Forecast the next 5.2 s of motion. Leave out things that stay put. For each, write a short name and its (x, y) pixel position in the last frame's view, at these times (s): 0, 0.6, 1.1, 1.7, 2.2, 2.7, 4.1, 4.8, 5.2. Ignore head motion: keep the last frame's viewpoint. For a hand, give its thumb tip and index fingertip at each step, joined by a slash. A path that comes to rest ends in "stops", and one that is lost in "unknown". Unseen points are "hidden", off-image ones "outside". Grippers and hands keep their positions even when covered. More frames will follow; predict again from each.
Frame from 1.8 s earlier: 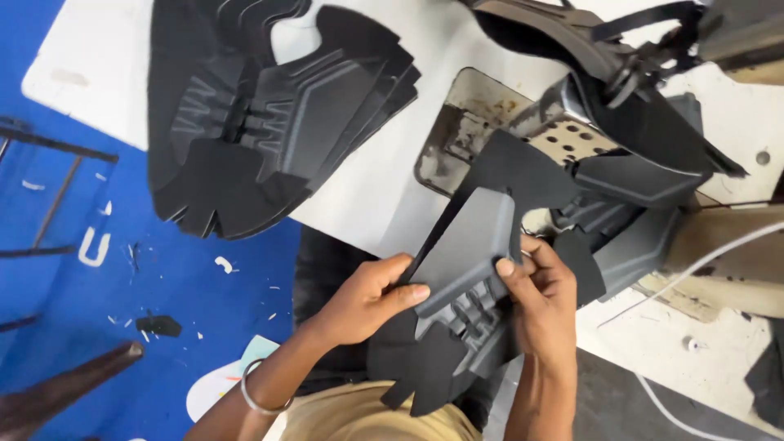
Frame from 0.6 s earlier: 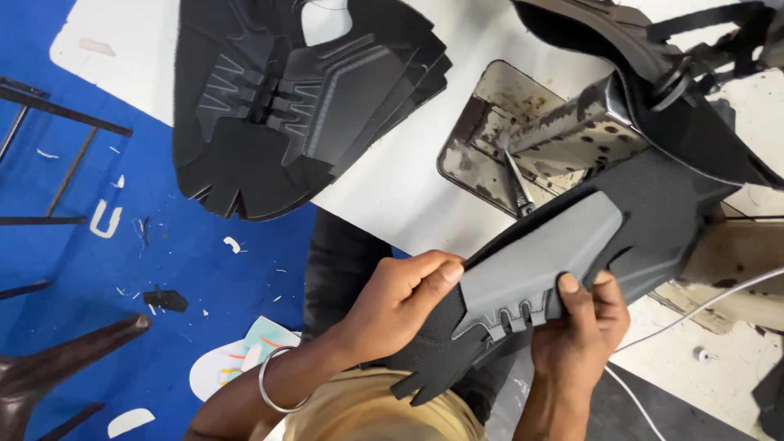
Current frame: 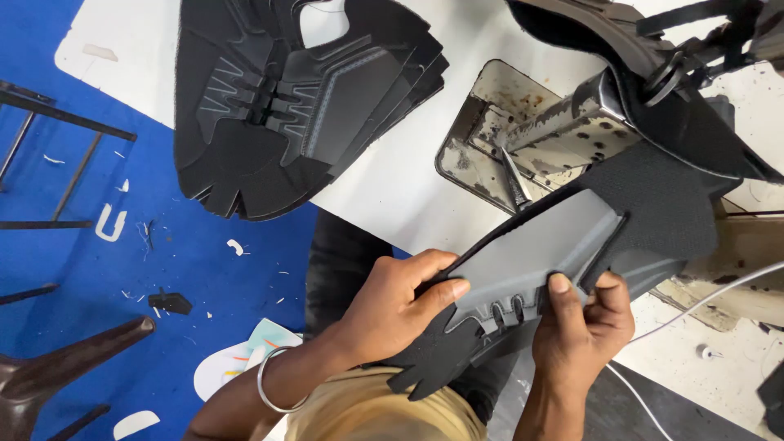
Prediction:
black shoe upper: (527, 276) (525, 272) (519, 268) (512, 271) (492, 182) (505, 106) (548, 172) (563, 200) (568, 208)
grey shoe side panel: (537, 251) (516, 251) (506, 240) (522, 244) (549, 166) (562, 104) (569, 124) (567, 112) (541, 135)
left hand: (465, 288)/(457, 265) (453, 291)/(456, 279) (451, 286)/(450, 274) (521, 239)/(513, 214) (575, 152)/(618, 134) (602, 87)/(632, 85) (620, 64)/(627, 35) (615, 64)/(618, 29) (588, 118)/(592, 93)
right hand: (560, 277)/(576, 272) (550, 278)/(556, 270) (537, 270)/(549, 268) (541, 281)/(559, 273) (610, 217)/(624, 191) (620, 177)/(641, 147) (553, 261)/(522, 245) (521, 289)/(543, 248) (512, 289)/(535, 261)

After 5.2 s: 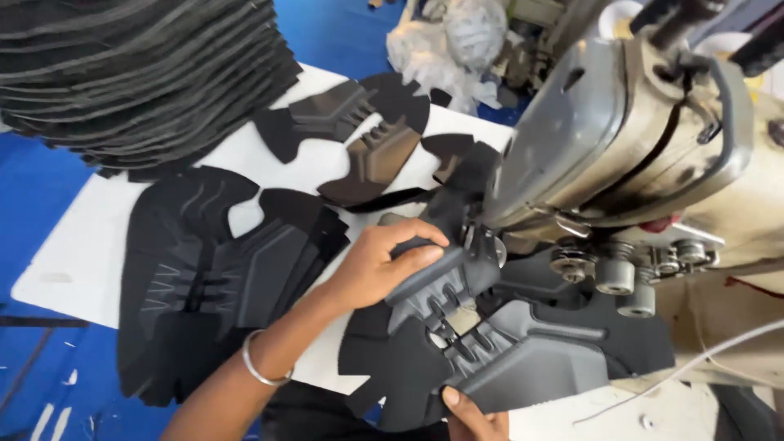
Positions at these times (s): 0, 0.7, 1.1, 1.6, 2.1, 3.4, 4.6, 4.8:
black shoe upper: (466, 312) (493, 294) (495, 286) (493, 285) (498, 287) (495, 215) (446, 202) (446, 202)
black shoe upper: (435, 172) (435, 172) (435, 172) (435, 172) (435, 172) (435, 172) (337, 113) (367, 109)
black shoe upper: (355, 129) (355, 129) (355, 129) (355, 129) (355, 129) (355, 129) (285, 111) (417, 57)
grey shoe side panel: (429, 257) (440, 232) (440, 230) (441, 225) (441, 220) (462, 166) (409, 172) (409, 172)
metal scissors with black handles: (435, 339) (435, 339) (435, 339) (435, 339) (435, 339) (435, 339) (364, 244) (386, 312)
left hand: (435, 252)/(436, 232) (453, 251)/(454, 234) (451, 251)/(448, 232) (447, 254)/(447, 236) (448, 250)/(447, 232) (461, 204)/(470, 182) (335, 138)/(327, 116) (355, 24)/(347, 18)
right hand: (453, 396)/(470, 362) (522, 374)/(526, 357) (540, 382)/(535, 367) (520, 401)/(532, 369) (524, 398)/(538, 381) (532, 293)/(546, 275) (385, 293)/(397, 241) (404, 357)/(411, 308)

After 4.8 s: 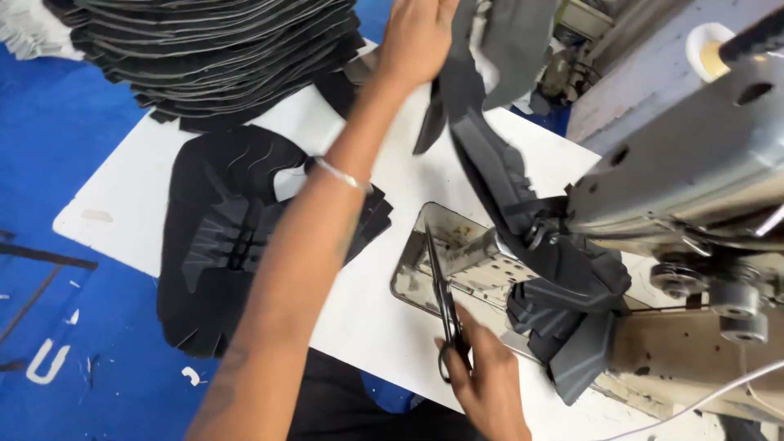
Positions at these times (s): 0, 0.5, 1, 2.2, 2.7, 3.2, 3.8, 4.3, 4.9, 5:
black shoe upper: (233, 239) (242, 216) (308, 246) (369, 381) (456, 360) (472, 377) (435, 341) (420, 337) (443, 346) (449, 346)
grey shoe side panel: hidden hidden hidden (356, 285) (430, 313) (461, 341) (420, 329) (386, 297) (428, 324) (435, 321)
metal scissors with black handles: (443, 300) (505, 344) stops
white cable: (704, 402) (704, 402) (704, 402) hidden (632, 318) (632, 322) (705, 421) outside (681, 408) (681, 408)
left hand: (447, 0)/outside (214, 242)/(151, 249) (283, 281)/(249, 252) (324, 357)/(318, 345) (408, 350)/(399, 354) (424, 386)/(414, 391) (392, 374)/(390, 365) (364, 347)/(364, 341) (384, 384)/(382, 370) (394, 383)/(387, 369)
right hand: (449, 345)/(461, 299) (580, 319)/(599, 307) (592, 278)/(627, 285) (397, 314)/(413, 269) (522, 364)/(533, 334) (478, 367)/(494, 341) (560, 354)/(595, 337) (687, 389)/(716, 378) (455, 355)/(454, 331) (453, 349)/(457, 332)

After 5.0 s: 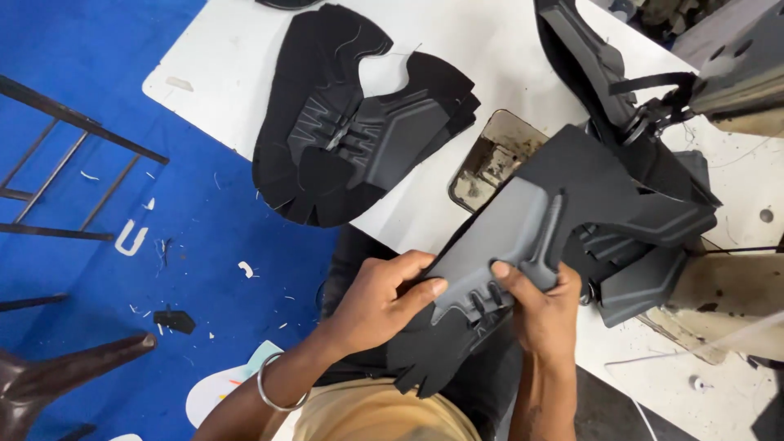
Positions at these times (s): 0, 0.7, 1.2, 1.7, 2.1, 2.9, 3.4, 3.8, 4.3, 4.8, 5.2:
black shoe upper: (496, 269) (521, 266) (541, 272) (538, 274) (571, 260) (673, 120) (649, 61) (681, 132) (711, 143) (753, 168) outside
grey shoe side panel: (490, 239) (517, 237) (534, 242) (533, 247) (564, 236) (713, 117) (692, 72) (701, 113) (705, 119) (735, 100) (752, 65)
left hand: (442, 287)/(435, 276) (442, 298)/(460, 267) (456, 295)/(452, 289) (458, 293)/(456, 289) (519, 251)/(506, 228) (610, 160)/(654, 162) (618, 116)/(652, 127) (619, 160)/(648, 142) (632, 148)/(649, 120) (655, 129)/(667, 99) (634, 173)/(645, 152)
right hand: (502, 271)/(507, 257) (528, 269)/(536, 256) (525, 280)/(528, 272) (521, 281)/(524, 276) (520, 285)/(526, 279) (656, 231)/(675, 214) (645, 208)/(669, 185) (710, 186)/(718, 175) (714, 218)/(721, 215) (612, 334)/(690, 326) (662, 306)/(734, 279)

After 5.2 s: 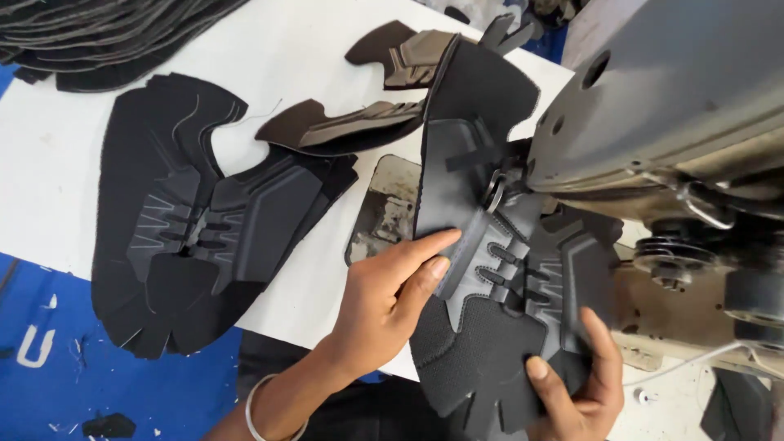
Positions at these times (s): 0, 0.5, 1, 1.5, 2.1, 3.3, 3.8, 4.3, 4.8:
black shoe upper: (374, 104) (374, 104) (374, 104) (314, 63) (279, 113) hidden hidden hidden hidden
black shoe upper: (508, 257) (512, 251) (473, 189) (444, 209) stops
black shoe upper: (202, 214) (202, 214) (202, 214) (202, 214) (202, 214) (210, 188) (216, 217) (306, 296) (310, 289)
grey shoe side panel: (453, 196) (457, 154) (420, 104) (398, 141) stops
grey shoe side panel: hidden hidden hidden hidden hidden hidden hidden (613, 341) (245, 291)
metal scissors with black handles: (477, 359) (477, 359) (477, 359) (465, 347) (358, 202) (446, 320) stops
left hand: (445, 261)/(452, 233) (460, 229)/(465, 199) (452, 185)/(460, 152) (335, 122)/(321, 114) (322, 160)/(311, 155) (178, 231)/(93, 231) (185, 259)/(136, 265) (246, 370)/(196, 336) (198, 356)/(217, 368)
right hand: (536, 364)/(597, 314) (560, 331)/(614, 287) (568, 313)/(598, 302) (476, 354)/(484, 331) (364, 269)/(360, 204) (528, 299)/(549, 277) (547, 249)/(569, 265) (615, 340)/(627, 344) (272, 289)/(274, 287)

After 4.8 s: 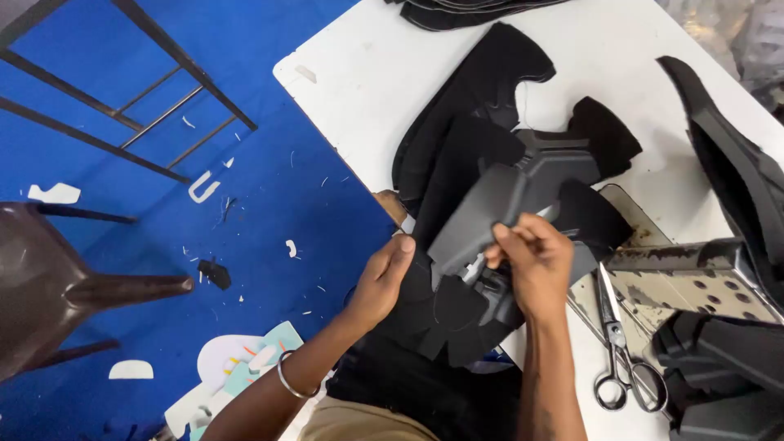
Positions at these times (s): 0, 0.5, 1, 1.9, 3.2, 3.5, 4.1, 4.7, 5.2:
black shoe upper: (490, 251) (485, 256) (623, 388) (609, 376) (597, 365) (596, 364) (579, 366) (595, 364) (622, 318)
grey shoe side panel: (478, 220) (461, 219) (611, 351) (601, 338) (612, 325) (602, 323) (585, 333) (596, 329) (688, 320)
left hand: (412, 245)/(409, 263) (433, 265)/(425, 266) (572, 366)/(541, 350) (541, 344)/(541, 327) (609, 329)/(598, 301) (600, 330)/(585, 303) (548, 338)/(539, 329) (604, 332)/(594, 309) (720, 314)/(765, 303)
right hand: (501, 231)/(503, 231) (497, 231)/(512, 209) (686, 417)/(702, 409) (611, 368)/(631, 359) (605, 362)/(607, 349) (593, 359)/(597, 346) (604, 362)/(612, 348) (584, 367)/(590, 354) (747, 383)/(771, 367)

